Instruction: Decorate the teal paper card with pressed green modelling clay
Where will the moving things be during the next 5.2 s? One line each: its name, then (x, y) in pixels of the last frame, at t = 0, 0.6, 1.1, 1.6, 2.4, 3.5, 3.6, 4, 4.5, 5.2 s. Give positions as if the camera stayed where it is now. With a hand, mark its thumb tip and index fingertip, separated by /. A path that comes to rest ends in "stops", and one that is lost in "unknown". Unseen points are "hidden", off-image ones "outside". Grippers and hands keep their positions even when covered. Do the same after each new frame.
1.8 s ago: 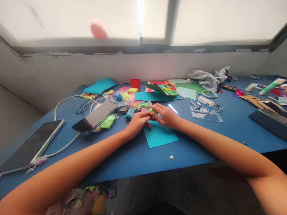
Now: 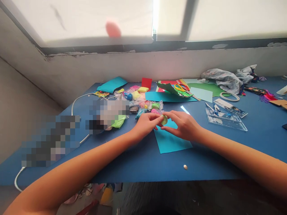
light green clay lump: (164, 120) (169, 123) (169, 124) (170, 127) (167, 125) (168, 122) (168, 124) (165, 139) (164, 147) (179, 111)
left hand: (168, 118)/(165, 123) (172, 125)/(169, 132) (170, 126)/(168, 130) (168, 127)/(170, 126) (168, 122)/(168, 124) (167, 124)/(165, 126) (166, 126)/(165, 127) (161, 168)/(150, 168) (160, 160)/(158, 159) (151, 137)/(155, 133)
right hand: (161, 128)/(161, 116) (167, 130)/(164, 122) (167, 127)/(166, 124) (171, 127)/(166, 130) (168, 122)/(169, 130) (167, 126)/(167, 125) (168, 127)/(166, 126) (170, 137)/(160, 136) (167, 149)/(156, 141) (177, 114)/(172, 110)

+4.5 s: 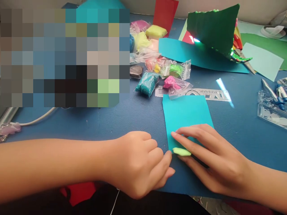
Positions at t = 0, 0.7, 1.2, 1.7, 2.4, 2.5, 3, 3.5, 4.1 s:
light green clay lump: (182, 152) (228, 90) (215, 99) (240, 89) outside outside (232, 118) (217, 126) (189, 147)
teal paper card: (188, 121) (188, 121) (187, 127) (203, 148) (197, 87) (200, 98) (212, 135) (202, 123) (202, 123)
left hand: (171, 170)/(166, 164) (162, 130)/(167, 121) (174, 110)/(176, 91) (193, 129)/(180, 139) (203, 125)/(224, 133) (207, 127)/(226, 135) outside/(204, 209) (181, 151)/(190, 132) (181, 125)/(187, 108)
right hand: (184, 154)/(168, 139) (220, 95)/(211, 84) (211, 101)/(197, 98) (233, 92)/(218, 88) outside/(285, 69) (286, 90)/(258, 83) (222, 127)/(213, 123) (218, 122)/(199, 118) (194, 151)/(178, 140)

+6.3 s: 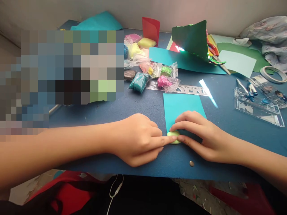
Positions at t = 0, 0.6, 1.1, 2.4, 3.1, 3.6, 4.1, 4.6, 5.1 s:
left hand: (159, 147)/(173, 146) (160, 147)/(170, 142) (160, 149)/(172, 141) (160, 146)/(171, 135) (165, 158)/(168, 138) (165, 157)/(167, 139) (167, 157)/(168, 138) (165, 156)/(168, 138) (162, 156)/(166, 137)
right hand: (179, 136)/(171, 134) (174, 139)/(171, 135) (175, 140)/(171, 134) (180, 145)/(170, 138) (174, 140)/(172, 129) (182, 149)/(175, 136) (180, 148)/(172, 135) (178, 142)/(168, 133) (177, 145)/(174, 130)

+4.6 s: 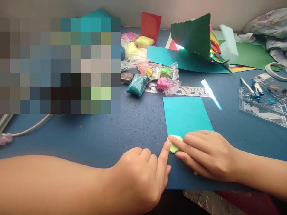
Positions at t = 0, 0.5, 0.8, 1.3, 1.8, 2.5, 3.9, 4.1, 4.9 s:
light green clay lump: (175, 145) (176, 144) (177, 144) (178, 142) (178, 148) hidden (184, 141) stops
teal paper card: (188, 121) (188, 121) (188, 121) (188, 121) (188, 121) (186, 119) (167, 114) (167, 115) (173, 111)
left hand: (168, 167)/(170, 146) (164, 167)/(168, 145) (169, 165)/(169, 143) (163, 154)/(169, 142) (163, 162)/(172, 148) (174, 134)/(176, 133) (176, 139)/(180, 141) (177, 140)/(176, 141) (178, 141)/(171, 141)
right hand: (182, 153)/(170, 141) (180, 155)/(176, 137) (181, 152)/(176, 138) (182, 149)/(181, 140) (180, 156)/(173, 139) (187, 139)/(182, 137) (187, 138)/(181, 139) (188, 138)/(180, 138) (187, 136)/(179, 134)

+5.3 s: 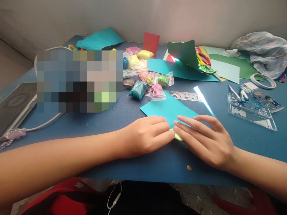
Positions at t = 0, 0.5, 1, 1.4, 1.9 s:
light green clay lump: (178, 136) (177, 132) (178, 147) (170, 145) (170, 144)
teal paper card: (170, 112) (165, 113) (168, 118) stops
left hand: (170, 135)/(166, 138) (169, 136)/(175, 138) (171, 140)/(175, 138) (159, 137)/(176, 139) (169, 149)/(178, 138)
right hand: (184, 136)/(174, 134) (186, 139)/(176, 140) (183, 144)/(179, 143) (171, 155)/(175, 143) (176, 148)/(172, 143)

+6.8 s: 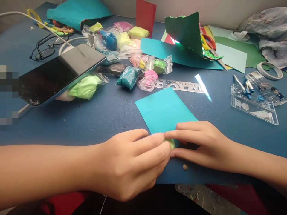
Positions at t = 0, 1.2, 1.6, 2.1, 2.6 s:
light green clay lump: (170, 143) hidden hidden (164, 140) hidden
teal paper card: (166, 115) (168, 115) (180, 120) stops
blue and silver drawing compass: (244, 87) (244, 87) (237, 78) (219, 91) (214, 81)
left hand: (160, 166)/(165, 160) (162, 166)/(180, 152) (156, 157)/(174, 144) (158, 154)/(172, 133) (160, 168)/(176, 145)
right hand: (171, 151)/(163, 139) (236, 72)/(249, 83) (221, 79)/(236, 85) (233, 67)/(226, 82) (207, 81)/(210, 80)

